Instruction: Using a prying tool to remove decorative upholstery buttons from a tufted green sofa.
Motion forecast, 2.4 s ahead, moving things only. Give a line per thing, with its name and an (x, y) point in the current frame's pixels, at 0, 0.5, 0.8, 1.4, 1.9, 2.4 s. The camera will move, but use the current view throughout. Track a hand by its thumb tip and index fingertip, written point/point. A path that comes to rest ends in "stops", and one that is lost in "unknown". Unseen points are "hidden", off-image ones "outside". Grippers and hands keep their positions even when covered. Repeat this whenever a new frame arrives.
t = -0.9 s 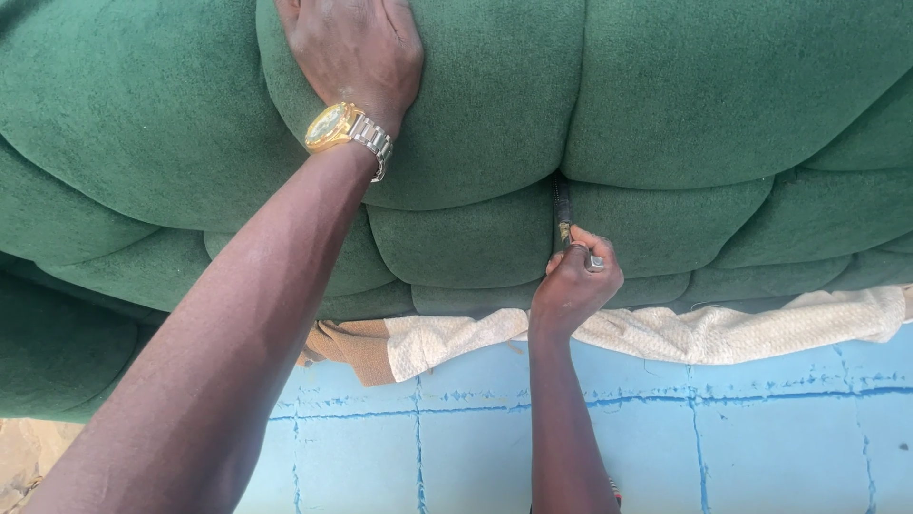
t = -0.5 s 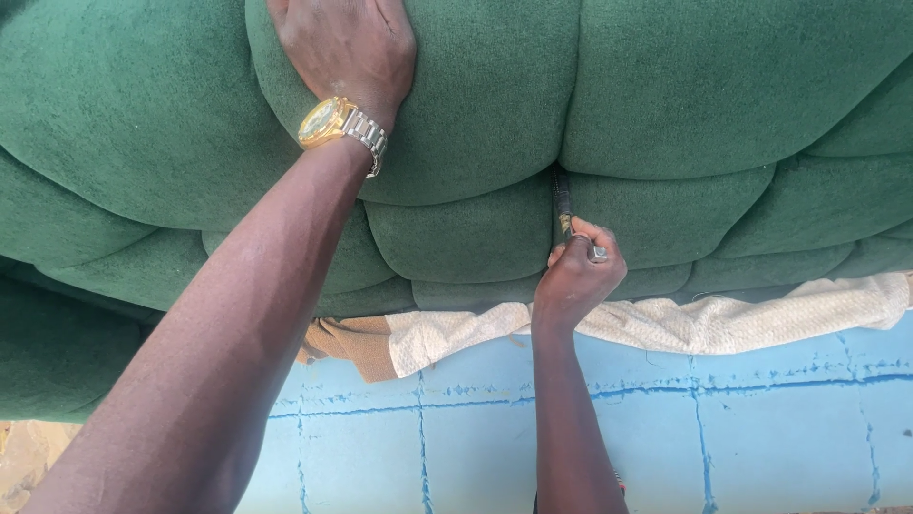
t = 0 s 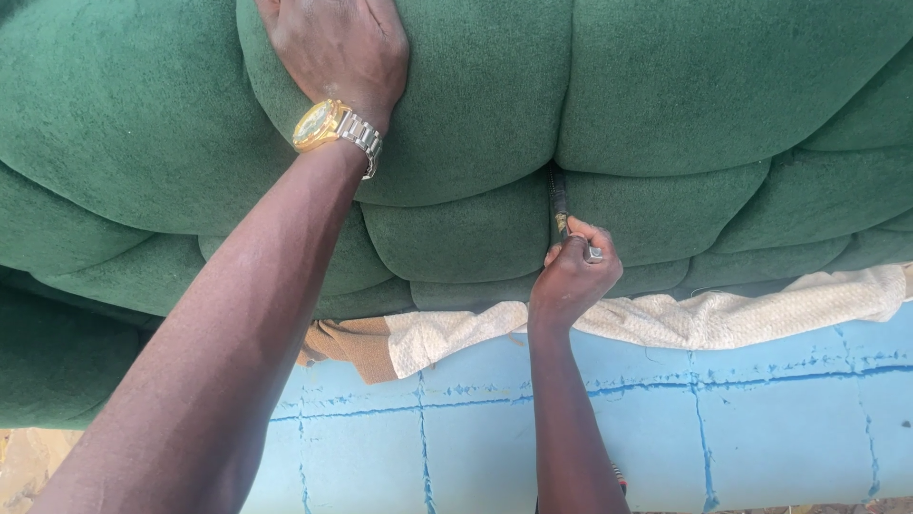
left hand: outside/(360, 5) outside/(362, 20) outside/(363, 27) outside/(363, 27) outside/(359, 12) outside

